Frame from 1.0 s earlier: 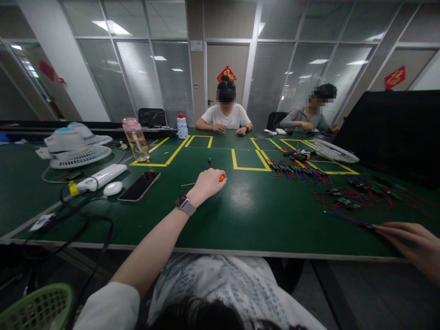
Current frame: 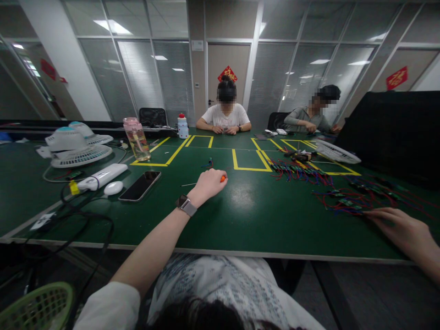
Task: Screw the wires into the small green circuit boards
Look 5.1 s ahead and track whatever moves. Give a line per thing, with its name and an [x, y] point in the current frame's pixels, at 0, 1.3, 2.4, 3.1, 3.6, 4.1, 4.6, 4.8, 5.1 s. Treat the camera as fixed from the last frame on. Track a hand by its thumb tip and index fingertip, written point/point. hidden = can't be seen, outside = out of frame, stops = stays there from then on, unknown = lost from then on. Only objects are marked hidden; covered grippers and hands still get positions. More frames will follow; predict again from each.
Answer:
orange-handled screwdriver: [208, 181] [209, 182] [211, 183] [211, 165] [225, 175] [227, 176] stops
small green circuit board with wires: [210, 162] [210, 162] [213, 166] [233, 197] [230, 203] stops
left hand: [227, 179]/[225, 180] [227, 181]/[226, 182] [229, 180]/[226, 182] [212, 148]/[214, 146] [230, 159]/[228, 157] [232, 162]/[231, 160] stops
right hand: [368, 218]/[365, 216] [268, 191]/[262, 184] [212, 169]/[212, 172] [240, 199]/[235, 199] [234, 205]/[231, 202] stops

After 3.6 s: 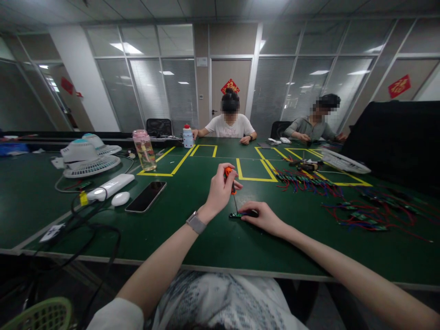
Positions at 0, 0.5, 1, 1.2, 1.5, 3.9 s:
left hand: [236, 171]/[234, 169] [239, 174]/[237, 171] [241, 175]/[239, 172] [240, 175]/[238, 172] [241, 177]/[239, 173] [238, 173]/[245, 167]

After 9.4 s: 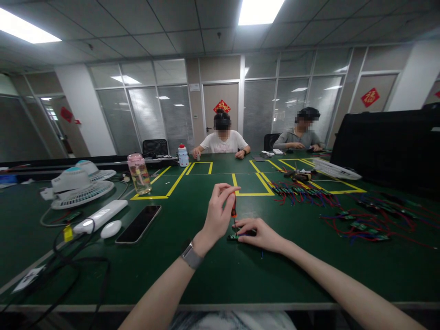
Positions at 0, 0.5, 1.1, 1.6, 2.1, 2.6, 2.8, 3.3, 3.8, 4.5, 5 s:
right hand: [238, 241]/[234, 236] [239, 243]/[232, 235] [239, 245]/[233, 235] [239, 246]/[233, 235] [239, 245]/[233, 235] [239, 245]/[234, 235] [240, 245]/[234, 235] [239, 244]/[234, 236] [239, 243]/[234, 236] [239, 242]/[232, 235] [248, 238]/[232, 228]

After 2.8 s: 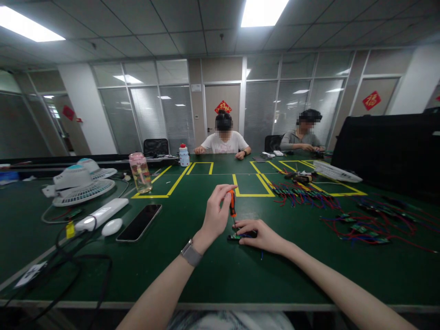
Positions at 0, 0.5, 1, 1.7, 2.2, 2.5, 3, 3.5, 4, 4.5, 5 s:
right hand: [239, 245]/[233, 236] [239, 245]/[234, 236] [239, 244]/[234, 236] [239, 242]/[232, 235] [248, 239]/[232, 229] [245, 236]/[234, 226] [244, 235]/[242, 236] [247, 243]/[236, 237] [244, 234]/[242, 236] [242, 246]/[240, 240] [241, 243]/[242, 241]

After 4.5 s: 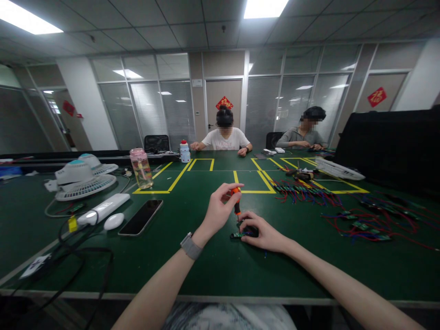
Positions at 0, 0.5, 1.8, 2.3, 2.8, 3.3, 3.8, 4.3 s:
left hand: [241, 193]/[244, 187] [238, 192]/[242, 185] [233, 190]/[239, 181] [233, 190]/[239, 185] [235, 191]/[240, 184] [231, 190]/[237, 183] [239, 193]/[239, 190] [237, 192]/[240, 187]

